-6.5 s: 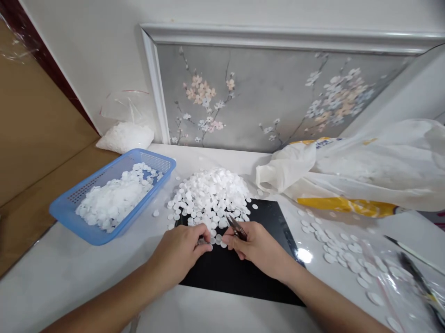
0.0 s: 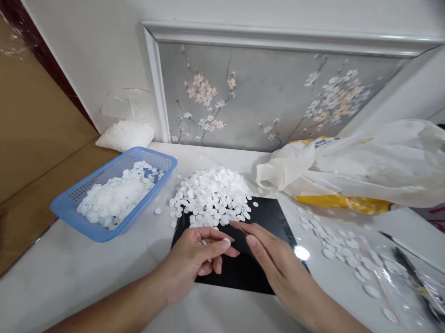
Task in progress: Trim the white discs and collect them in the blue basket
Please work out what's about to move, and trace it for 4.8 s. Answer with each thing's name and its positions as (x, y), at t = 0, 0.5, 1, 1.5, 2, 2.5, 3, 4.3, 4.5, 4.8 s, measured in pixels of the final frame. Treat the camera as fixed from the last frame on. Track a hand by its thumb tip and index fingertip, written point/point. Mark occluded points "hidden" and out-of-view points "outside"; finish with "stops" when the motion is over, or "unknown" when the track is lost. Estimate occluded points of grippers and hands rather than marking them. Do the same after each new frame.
small metal thread snips: hidden (236, 238) (235, 244) (235, 246) (235, 245) (257, 236) (227, 232) (243, 229) (234, 246) (245, 240)
handful of white discs: (204, 243) (203, 241) (205, 243) (205, 244) (206, 244) (207, 252) hidden (195, 231) (195, 233) (196, 237)
left hand: (232, 240)/(232, 244) (229, 238)/(230, 242) (232, 241)/(231, 243) (233, 244)/(230, 249) (234, 245)/(232, 249) (223, 228)/(229, 242) (187, 197)/(177, 222) (219, 226)/(213, 237) (215, 221)/(207, 229) (216, 224)/(206, 233)
right hand: (248, 237)/(233, 225) (245, 246)/(230, 223) (245, 250)/(228, 232) (244, 250)/(227, 236) (245, 246)/(229, 236) (244, 232)/(245, 242) (221, 232)/(218, 235) (227, 236)/(226, 242) (226, 248)/(224, 253) (232, 238)/(233, 248)

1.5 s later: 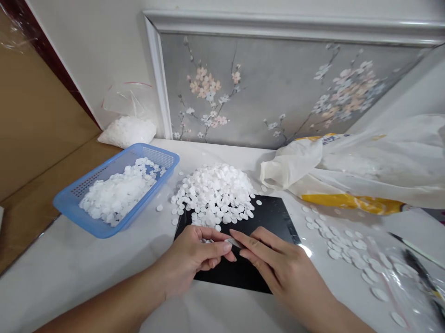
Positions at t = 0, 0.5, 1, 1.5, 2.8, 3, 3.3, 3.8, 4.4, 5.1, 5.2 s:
small metal thread snips: (237, 244) (237, 243) (260, 234) (229, 230) (246, 227) (236, 244) (247, 238) (253, 223) (249, 229) (232, 215) (232, 221)
handful of white discs: (207, 241) (208, 242) (209, 249) hidden (197, 228) (197, 231) (197, 234) (198, 240) (200, 237) (191, 221) (187, 221)
left hand: (236, 243)/(232, 247) (236, 244)/(234, 247) (226, 226)/(231, 240) (189, 194)/(178, 219) (221, 223)/(214, 234) (217, 219)/(209, 227) (218, 222)/(208, 230) (216, 222)/(219, 225) (211, 209)/(222, 232) (214, 214)/(204, 223) (203, 206)/(196, 214)
right hand: (247, 249)/(230, 234) (248, 244)/(231, 233) (247, 230)/(247, 240) (223, 230)/(220, 232) (229, 234)/(228, 240) (228, 246)/(226, 251) (235, 236)/(235, 246) (242, 221)/(240, 228) (239, 231)/(236, 234) (218, 224)/(218, 228) (217, 227)/(217, 231)

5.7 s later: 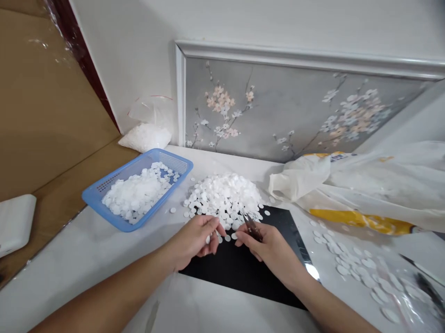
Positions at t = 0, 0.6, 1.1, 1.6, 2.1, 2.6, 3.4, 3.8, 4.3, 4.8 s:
small metal thread snips: (252, 228) (244, 235) (250, 227) (240, 229) (253, 233) (248, 238) (253, 223) stops
handful of white discs: (209, 239) (214, 244) (217, 236) (215, 232) (214, 228) (212, 225) (214, 229) stops
left hand: (223, 214)/(223, 235) (230, 222)/(228, 240) (225, 225)/(224, 236) (221, 227)/(212, 225) (221, 220)/(220, 223) (221, 228)/(222, 226) (233, 234)/(227, 233) (236, 239)/(231, 240) (239, 236)/(233, 237) (238, 238)/(234, 244)
right hand: (237, 230)/(238, 240) (236, 235)/(234, 239) (236, 230)/(240, 241) (233, 227)/(228, 229) (241, 234)/(242, 241) (238, 244)/(240, 246) (240, 228)/(236, 235) (236, 238)/(242, 241) stops

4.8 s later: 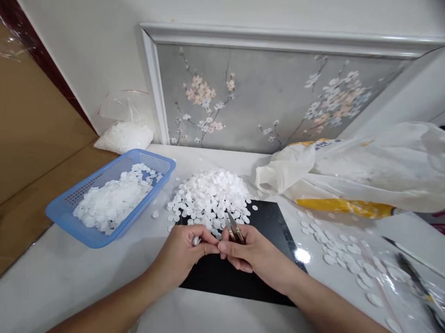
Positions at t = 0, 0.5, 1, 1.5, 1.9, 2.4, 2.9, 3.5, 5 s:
small metal thread snips: (234, 229) (232, 229) (232, 226) (237, 222) (233, 231) (233, 229) (225, 231) (233, 235) (236, 225)
handful of white discs: (196, 240) (194, 234) (194, 233) hidden hidden hidden (182, 236) hidden hidden
left hand: (222, 244)/(218, 250) (217, 234)/(209, 241) (214, 234)/(206, 242) (198, 212)/(199, 226) (210, 224)/(209, 236) (214, 231)/(205, 243) (192, 224)/(185, 229) (205, 230)/(206, 235) (216, 230)/(212, 247)
right hand: (218, 245)/(227, 248) (220, 241)/(220, 238) (226, 240)/(223, 240) (225, 231)/(228, 233) (217, 238)/(223, 245) (217, 233)/(221, 242) (217, 233)/(215, 237) (222, 243)/(223, 244) (219, 235)/(223, 237)

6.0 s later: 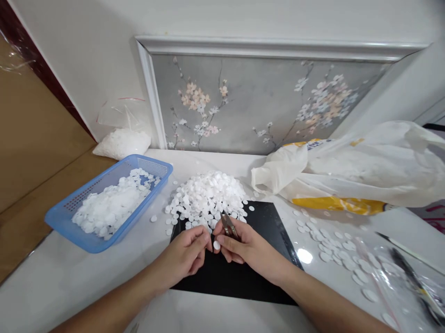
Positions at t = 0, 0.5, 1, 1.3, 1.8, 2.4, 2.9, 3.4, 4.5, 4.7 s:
small metal thread snips: (230, 228) (227, 241) (224, 254) (232, 245) (229, 252) outside outside (221, 214) (239, 261) (242, 264)
left hand: (211, 232)/(210, 250) (203, 241)/(207, 259) (190, 215)/(189, 233) (208, 235)/(207, 243) (211, 254)/(209, 261) (116, 195)/(122, 200) (195, 243)/(193, 207) (215, 245)/(212, 209) (227, 266)/(227, 226) (221, 263)/(229, 237)
right hand: (216, 235)/(219, 237) (196, 254)/(197, 263) (217, 261)/(216, 262) (220, 256)/(223, 260) (213, 259)/(217, 264) outside/(205, 299) outside (215, 215)/(214, 190) (237, 256)/(218, 235) (242, 259)/(221, 253)

